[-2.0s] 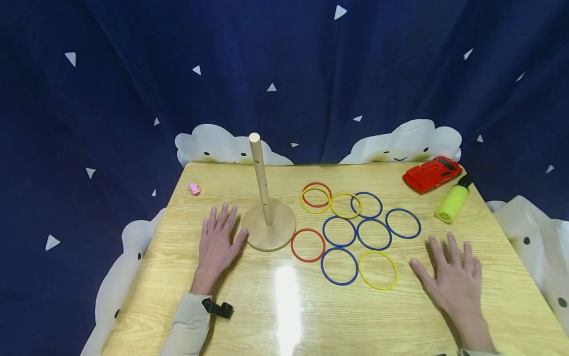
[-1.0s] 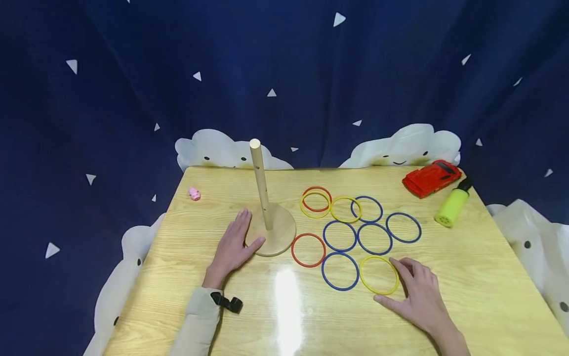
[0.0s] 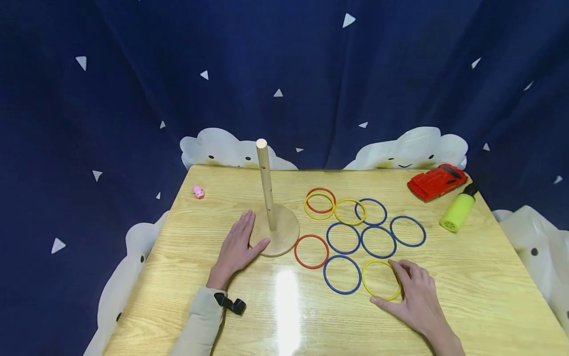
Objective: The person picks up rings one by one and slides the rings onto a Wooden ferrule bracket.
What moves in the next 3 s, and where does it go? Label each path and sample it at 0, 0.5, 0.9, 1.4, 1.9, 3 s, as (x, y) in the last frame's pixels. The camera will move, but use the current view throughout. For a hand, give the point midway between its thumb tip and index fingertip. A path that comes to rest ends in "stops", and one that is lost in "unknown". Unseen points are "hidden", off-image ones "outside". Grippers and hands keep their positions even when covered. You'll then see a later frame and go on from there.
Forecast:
yellow plastic ring: (381, 280) (382, 281) (384, 273) (357, 247) (324, 212) (274, 142)
right hand: (383, 281) (383, 283) (385, 274) (358, 248) (326, 213) (277, 143)

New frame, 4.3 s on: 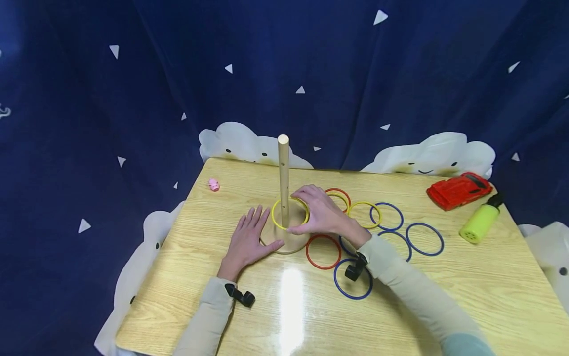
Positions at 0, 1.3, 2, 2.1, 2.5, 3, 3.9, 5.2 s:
yellow plastic ring: (291, 215) (293, 227) stops
right hand: (293, 213) (311, 220) (375, 225) (385, 225) (419, 232) (432, 235) (433, 239) (431, 246)

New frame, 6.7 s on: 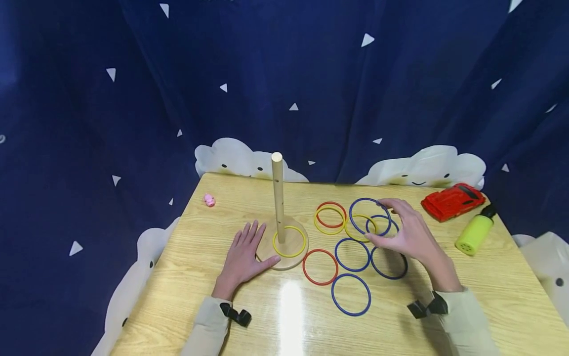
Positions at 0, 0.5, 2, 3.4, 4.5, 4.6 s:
blue plastic ring: (370, 218) (342, 181) (290, 208) (286, 232) stops
right hand: (375, 219) (348, 184) (296, 208) (298, 229) (380, 249) (384, 251)

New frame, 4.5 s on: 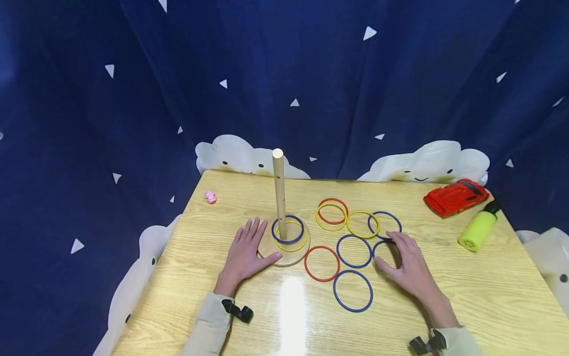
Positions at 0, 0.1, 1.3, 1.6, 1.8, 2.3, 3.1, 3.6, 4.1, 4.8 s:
blue plastic ring: (391, 258) (391, 258) (391, 258) (391, 258) (392, 259) (393, 260) (395, 258) (388, 241) (373, 213) (329, 177)
right hand: (382, 246) (386, 248) (394, 260) (393, 260) (394, 261) (395, 262) (397, 259) (391, 242) (377, 215) (335, 179)

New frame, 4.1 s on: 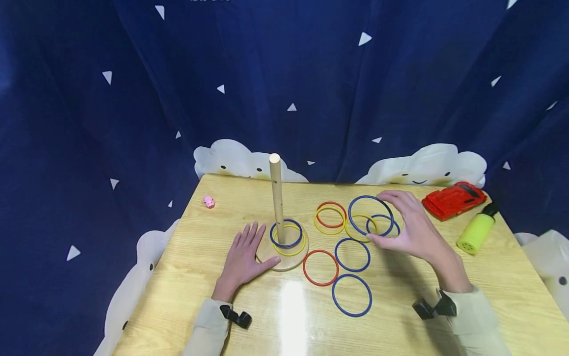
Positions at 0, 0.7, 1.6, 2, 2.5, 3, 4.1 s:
blue plastic ring: (371, 217) (326, 180) (289, 167) (284, 184) (283, 219) (284, 237) (279, 241)
right hand: (374, 218) (332, 182) (295, 169) (289, 184) (288, 217) (287, 235) (307, 232)

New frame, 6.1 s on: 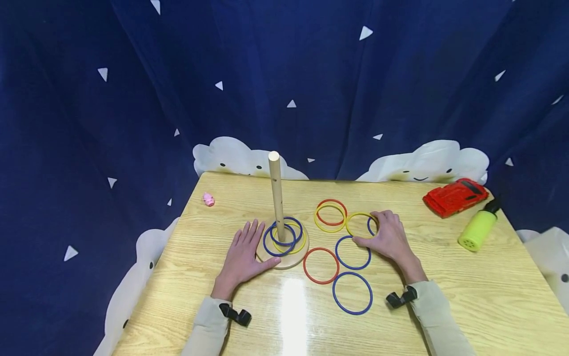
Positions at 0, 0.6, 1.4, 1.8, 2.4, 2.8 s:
yellow plastic ring: (363, 225) (364, 225) (358, 216) (348, 202) (326, 164) (301, 154)
right hand: (365, 226) (367, 224) (360, 216) (350, 203) (329, 168) (305, 157)

